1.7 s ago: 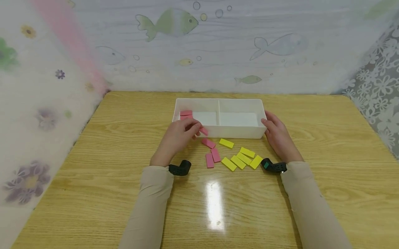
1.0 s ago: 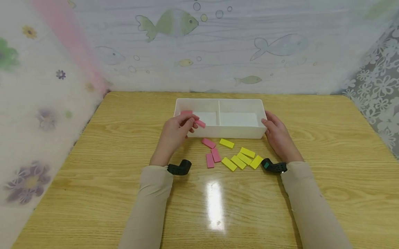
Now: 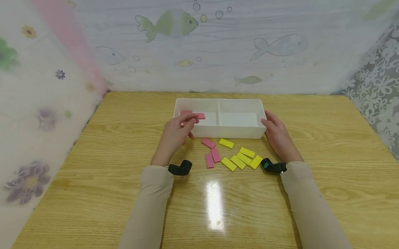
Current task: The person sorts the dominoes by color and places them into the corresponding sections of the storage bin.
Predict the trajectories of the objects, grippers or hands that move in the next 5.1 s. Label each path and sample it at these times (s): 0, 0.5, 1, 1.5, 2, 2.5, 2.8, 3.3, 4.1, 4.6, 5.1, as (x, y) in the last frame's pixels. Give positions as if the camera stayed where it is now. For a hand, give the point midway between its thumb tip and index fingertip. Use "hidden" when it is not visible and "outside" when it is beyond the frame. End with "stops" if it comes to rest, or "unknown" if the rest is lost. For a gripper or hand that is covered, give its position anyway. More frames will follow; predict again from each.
left hand: (196, 119) (196, 118) (196, 119) (196, 120) (195, 119) (194, 120) (195, 120) (197, 120) (202, 129) (206, 134) (208, 142)

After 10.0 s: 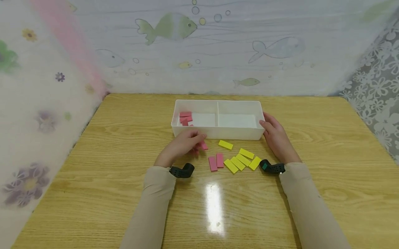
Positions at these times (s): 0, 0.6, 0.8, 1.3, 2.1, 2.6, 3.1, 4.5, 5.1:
pink domino: (203, 145) (205, 144) (206, 143) (207, 142) (204, 133) (204, 131) (202, 126) (200, 117) (198, 117)
left hand: (202, 140) (204, 139) (204, 140) (204, 140) (201, 130) (200, 128) (197, 123) (198, 119) (199, 120)

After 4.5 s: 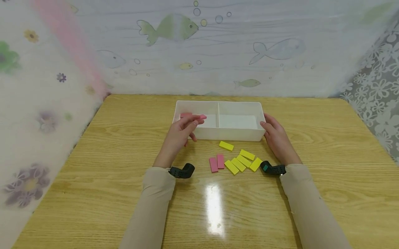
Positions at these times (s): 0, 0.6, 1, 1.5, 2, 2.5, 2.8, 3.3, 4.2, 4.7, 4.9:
pink domino: (201, 118) (199, 118) (199, 117) hidden hidden hidden (193, 123) stops
left hand: (199, 120) (200, 120) (199, 121) (200, 124) (199, 123) (198, 122) (202, 127) (204, 130) (212, 144) (217, 150) (219, 152)

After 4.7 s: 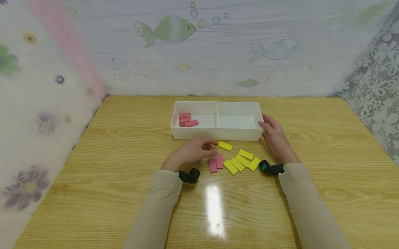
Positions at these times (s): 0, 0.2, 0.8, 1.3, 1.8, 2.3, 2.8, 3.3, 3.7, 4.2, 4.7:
pink domino: (219, 161) (219, 161) (219, 160) (216, 154) (211, 147) (207, 146) (203, 146) stops
left hand: (216, 150) (217, 152) (221, 160) (217, 154) (212, 145) (207, 151) (202, 151) (202, 150) (202, 150) (202, 147) (204, 147)

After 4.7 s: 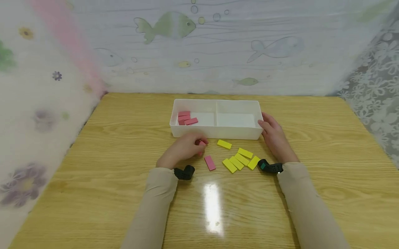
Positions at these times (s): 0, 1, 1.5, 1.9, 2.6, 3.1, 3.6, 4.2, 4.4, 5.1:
pink domino: (203, 143) (204, 150) (205, 148) (203, 147) (206, 141) (208, 136) (207, 129) (205, 118) (202, 116) (204, 123)
left hand: (204, 146) (203, 145) (204, 144) (203, 142) (207, 139) (206, 136) (202, 131) (200, 122) (200, 121) (203, 125)

